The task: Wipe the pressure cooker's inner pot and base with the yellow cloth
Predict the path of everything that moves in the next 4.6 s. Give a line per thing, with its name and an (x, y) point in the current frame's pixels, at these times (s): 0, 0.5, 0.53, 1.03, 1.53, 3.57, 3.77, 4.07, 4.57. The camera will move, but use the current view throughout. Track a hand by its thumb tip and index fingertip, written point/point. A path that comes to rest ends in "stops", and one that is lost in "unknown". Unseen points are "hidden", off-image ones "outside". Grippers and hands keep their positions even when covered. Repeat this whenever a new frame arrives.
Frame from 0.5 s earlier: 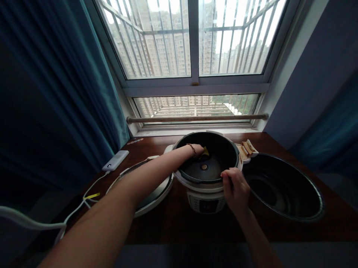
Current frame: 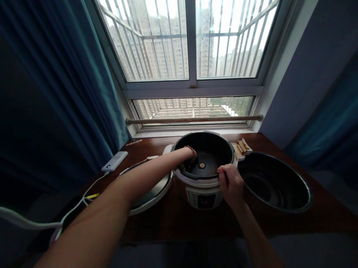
yellow cloth with black edging: (190, 162) (199, 170) (199, 171) (197, 167) (199, 167) (207, 173) (210, 173) (217, 168) (203, 166)
right hand: (221, 171)/(219, 174) (221, 171)/(218, 174) (221, 171)/(218, 174) (206, 161)/(207, 154) (199, 167)/(193, 166) (210, 186)/(208, 187) (215, 182)/(215, 183) (220, 168)/(220, 169) (210, 164)/(202, 162)

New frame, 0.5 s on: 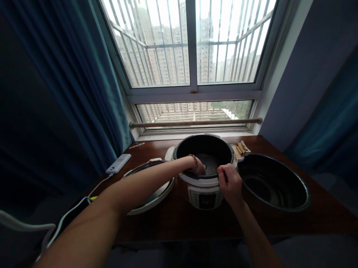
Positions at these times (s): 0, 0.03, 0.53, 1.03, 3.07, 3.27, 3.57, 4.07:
yellow cloth with black edging: (200, 170) (200, 171) (198, 166) (200, 167) (207, 174) (211, 174) (218, 169) (204, 167)
right hand: (221, 170)/(218, 173) (221, 170)/(218, 173) (206, 160)/(207, 154) (200, 167)/(194, 166) (210, 186)/(209, 187) (216, 182)/(216, 183) (220, 168)/(221, 170) (211, 165)/(203, 163)

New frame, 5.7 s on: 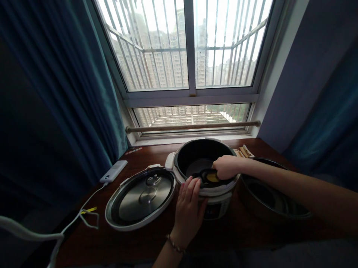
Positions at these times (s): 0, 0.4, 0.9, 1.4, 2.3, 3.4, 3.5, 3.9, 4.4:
yellow cloth with black edging: (210, 177) (189, 175) (184, 174) (196, 180) (191, 178) (184, 153) (185, 151) (202, 143) (203, 142)
left hand: (203, 198)/(202, 181) (182, 200)/(168, 178) (197, 182)/(200, 171) (202, 185)/(205, 183) (192, 179)/(196, 181) (184, 147)/(185, 148) (185, 145)/(185, 147) (206, 140)/(204, 138) (203, 143)/(203, 140)
right hand: (218, 177)/(216, 176) (195, 188)/(188, 178) (200, 191)/(193, 180) (223, 178)/(219, 185) (226, 180)/(220, 179) stops

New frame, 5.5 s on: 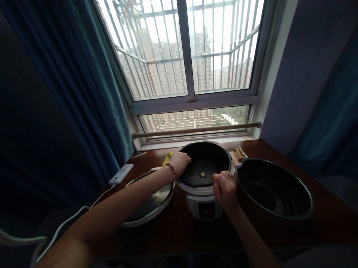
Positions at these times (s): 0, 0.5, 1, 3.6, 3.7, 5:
yellow cloth with black edging: hidden (178, 182) (176, 171) (179, 156) (179, 156) (179, 164)

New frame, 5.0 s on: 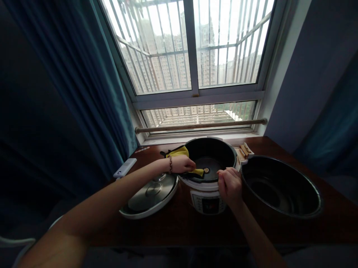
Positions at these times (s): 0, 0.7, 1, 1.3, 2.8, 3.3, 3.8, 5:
yellow cloth with black edging: (182, 159) (179, 165) (195, 171) (181, 178) (222, 146) (203, 144) (212, 146) (220, 173)
left hand: (193, 171)/(194, 173) (200, 171)/(199, 174) (205, 176)/(207, 167) (185, 157)/(186, 153) (202, 189)/(204, 179) stops
right hand: (221, 176)/(216, 177) (221, 175)/(217, 178) (218, 170)/(216, 169) (180, 175)/(191, 171) (224, 153)/(226, 155) (208, 148)/(206, 151) (216, 151)/(216, 153) (215, 179)/(223, 183)

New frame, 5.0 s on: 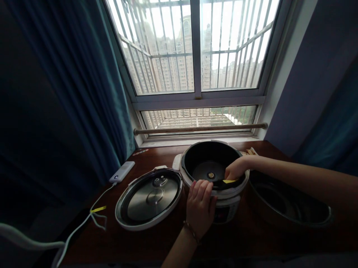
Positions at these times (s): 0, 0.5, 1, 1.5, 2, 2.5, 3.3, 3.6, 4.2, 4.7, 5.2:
yellow cloth with black edging: (229, 179) (211, 155) (215, 151) (231, 152) (226, 179) (213, 179) (221, 186) (224, 185) (234, 179) (235, 182) (197, 180)
left hand: (213, 197)/(214, 185) (213, 195)/(214, 184) (213, 196)/(214, 184) (213, 197)/(215, 186) (213, 197)/(214, 186) (213, 197)/(214, 184) (213, 198)/(214, 185) (214, 197)/(214, 186) (215, 198)/(216, 186) (216, 198)/(216, 182) (197, 198)/(195, 181)
right hand: (225, 185)/(233, 190) (217, 159)/(217, 162) (219, 156)/(220, 158) (234, 158)/(233, 157) (230, 179)/(231, 179) (219, 186)/(218, 190) (226, 188)/(225, 186) (232, 188)/(229, 184) (238, 187)/(235, 177) (241, 195)/(238, 181) (194, 191)/(190, 178)

